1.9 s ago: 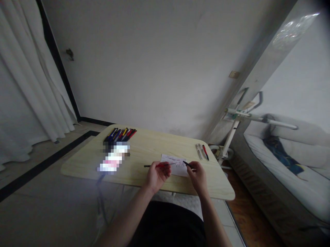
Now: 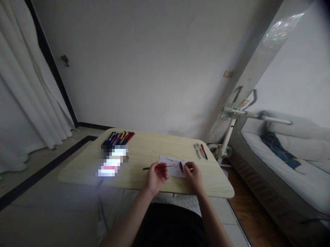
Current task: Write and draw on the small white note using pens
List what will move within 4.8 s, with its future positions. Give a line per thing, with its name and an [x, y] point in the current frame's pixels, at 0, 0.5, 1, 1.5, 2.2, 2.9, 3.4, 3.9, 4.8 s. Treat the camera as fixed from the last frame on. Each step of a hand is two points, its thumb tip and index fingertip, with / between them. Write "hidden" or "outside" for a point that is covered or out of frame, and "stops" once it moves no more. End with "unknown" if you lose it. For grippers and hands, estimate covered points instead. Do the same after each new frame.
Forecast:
right hand: [186, 167]/[185, 166] [186, 168]/[185, 167] [175, 169]/[175, 167] [175, 169]/[175, 169] [174, 169]/[173, 171] stops

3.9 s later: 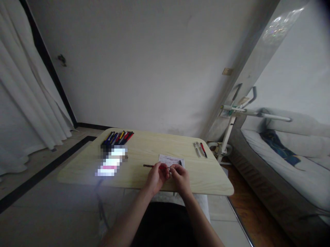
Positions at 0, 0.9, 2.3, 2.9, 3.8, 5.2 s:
right hand: [172, 169]/[171, 169] [173, 169]/[171, 170] [174, 168]/[173, 170] [175, 168]/[175, 169] [178, 167]/[178, 169] [180, 169]/[180, 170]

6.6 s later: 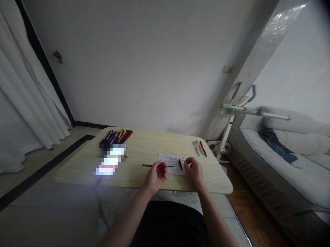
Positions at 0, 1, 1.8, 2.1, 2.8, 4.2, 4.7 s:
red pen with black end: [158, 166] [158, 166] [158, 166] [158, 166] [159, 166] [161, 161] [159, 157]
right hand: [186, 163]/[186, 163] [187, 162]/[186, 165] [189, 165]/[186, 162] [184, 168]/[182, 165] [172, 169]/[172, 168] [173, 171]/[172, 173] [169, 174]/[167, 175]

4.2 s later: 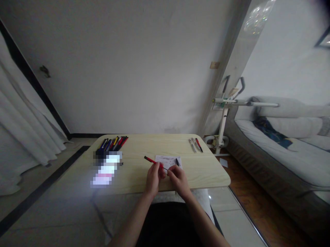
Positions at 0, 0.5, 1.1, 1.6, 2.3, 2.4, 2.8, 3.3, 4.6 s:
red pen with black end: [156, 163] [154, 160] [151, 160] [150, 160] [150, 160] [152, 159] [157, 159] [150, 160] [157, 159]
left hand: [159, 164]/[163, 165] [158, 163]/[157, 163] [153, 162]/[154, 157] [154, 162]/[152, 156] [153, 163]/[152, 156] [155, 163]/[155, 158] [161, 165]/[163, 163] [154, 163]/[156, 160] [161, 165]/[162, 164]
right hand: [170, 172]/[169, 174] [166, 175]/[164, 176] stops

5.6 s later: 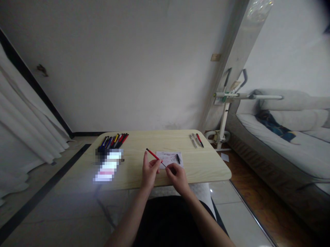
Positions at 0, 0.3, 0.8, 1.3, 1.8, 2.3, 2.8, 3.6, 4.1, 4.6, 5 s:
red pen with black end: [156, 157] [156, 158] [157, 158] [157, 159] [157, 160] [158, 161] [159, 160] [159, 160] [162, 159] stops
left hand: [161, 160]/[147, 152] [162, 161]/[146, 152] [161, 161]/[147, 152] [154, 159]/[148, 154] [156, 160]/[147, 153] [154, 159]/[148, 156] [155, 159]/[149, 156] [154, 159]/[148, 156] [157, 160]/[152, 158] stops
right hand: [168, 169]/[167, 171] [169, 168]/[168, 170] [169, 169]/[168, 171] [170, 168]/[169, 171] [170, 168]/[169, 169] [172, 167]/[171, 167] [173, 166]/[172, 166] [171, 165]/[171, 165] [176, 160]/[177, 161] [177, 160]/[179, 160] [174, 162]/[175, 163]

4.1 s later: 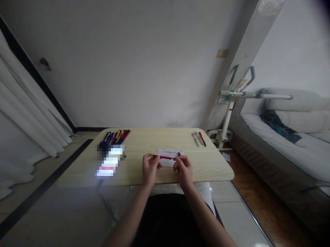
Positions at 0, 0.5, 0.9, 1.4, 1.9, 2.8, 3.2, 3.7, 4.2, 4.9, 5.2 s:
right hand: [178, 158]/[179, 160] [179, 158]/[181, 158] [176, 160]/[177, 161] [175, 161]/[176, 163] [175, 161]/[177, 164] [174, 162]/[176, 164] [174, 161]/[175, 164] [175, 161]/[175, 164] [173, 163]/[174, 165] stops

